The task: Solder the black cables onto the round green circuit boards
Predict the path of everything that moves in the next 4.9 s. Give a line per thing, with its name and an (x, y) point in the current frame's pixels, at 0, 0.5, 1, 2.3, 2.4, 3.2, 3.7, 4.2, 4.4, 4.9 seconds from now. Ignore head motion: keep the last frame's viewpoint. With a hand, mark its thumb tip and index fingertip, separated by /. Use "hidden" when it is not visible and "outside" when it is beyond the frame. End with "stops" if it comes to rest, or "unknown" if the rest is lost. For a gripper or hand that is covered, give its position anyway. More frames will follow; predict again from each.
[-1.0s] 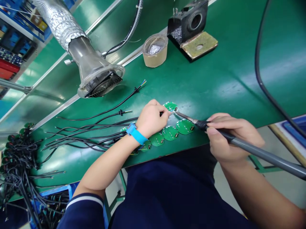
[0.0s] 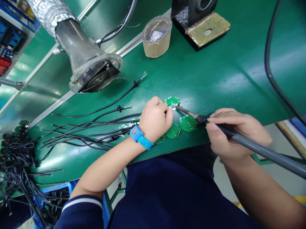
soldering iron: (238, 137) (232, 138) (234, 133) (241, 139) (243, 141) (222, 193) (219, 195) (219, 192) (213, 194) hidden
black cable: (86, 124) (86, 124) (86, 124) (80, 129) (74, 131) (96, 147) (98, 148) stops
left hand: (170, 108)/(168, 116) (170, 107)/(168, 113) (169, 107)/(168, 112) (122, 107)/(121, 106) (117, 106)/(116, 105) (157, 146)/(154, 148) (157, 145)/(154, 147) (157, 143)/(154, 146) (156, 142)/(154, 147) (155, 141)/(154, 147)
right hand: (204, 124)/(208, 122) (200, 123)/(202, 122) (200, 119)/(201, 117) (211, 122)/(212, 119) (212, 125)/(215, 124) (190, 168)/(189, 172) (187, 168)/(186, 171) (187, 166)/(186, 168) (182, 166)/(181, 168) unknown

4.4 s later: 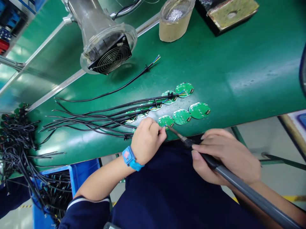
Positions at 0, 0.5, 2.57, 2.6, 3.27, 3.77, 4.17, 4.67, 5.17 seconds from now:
soldering iron: (225, 173) hidden (277, 168) (275, 168) (259, 168) (257, 167) (252, 167) (266, 155) (255, 151)
black cable: (105, 128) (105, 128) (95, 127) stops
black cable: (110, 93) (110, 93) (119, 119) (119, 119) (118, 121) stops
left hand: (164, 127)/(161, 132) (163, 126)/(161, 132) (185, 119)/(181, 123) (184, 121)/(181, 125) (181, 121)/(177, 126) (181, 121)/(177, 126) (180, 119)/(177, 127) (178, 120)/(178, 125) (179, 120)/(179, 123)

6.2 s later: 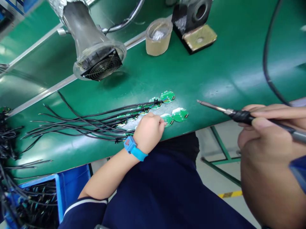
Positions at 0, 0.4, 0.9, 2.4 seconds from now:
soldering iron: (280, 127) outside (236, 126) (222, 11)
black cable: (101, 127) (92, 126) (98, 129) (91, 134)
left hand: (164, 125)/(162, 128) (139, 131)/(140, 126) (161, 124)/(158, 127) (134, 137)/(132, 127)
right hand: (253, 121)/(258, 117) (295, 49)/(293, 48) (198, 123)/(199, 125) outside/(198, 13)

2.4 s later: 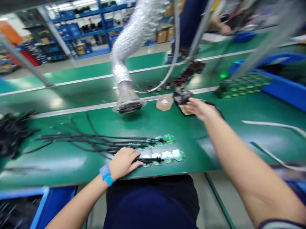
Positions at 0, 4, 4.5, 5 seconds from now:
left hand: (143, 163)/(142, 154) outside unknown

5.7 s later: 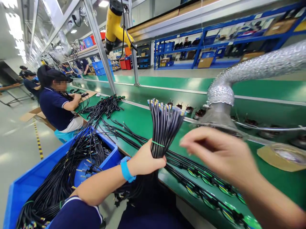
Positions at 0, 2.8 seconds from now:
bundle of black cables: (152, 162) (145, 124)
right hand: (188, 135)/(187, 137) (152, 124)/(157, 118)

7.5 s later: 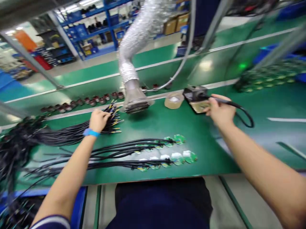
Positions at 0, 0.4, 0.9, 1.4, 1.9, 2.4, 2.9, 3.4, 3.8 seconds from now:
soldering iron: (218, 101) (278, 153) (274, 208) (264, 203) (261, 207) (259, 212) (267, 213) (256, 206) (256, 205)
black cable: (74, 130) (110, 150) (131, 143) (134, 144) stops
left hand: (110, 114)/(110, 116) (171, 150)/(172, 150) (194, 159)/(192, 164) stops
right hand: (209, 96)/(214, 96) (249, 145)/(274, 147) (241, 190)/(250, 190) (234, 188)/(240, 186) (234, 190)/(239, 190) (233, 193)/(236, 192) (238, 194)/(243, 192) (229, 188)/(234, 186) (229, 188)/(233, 186)

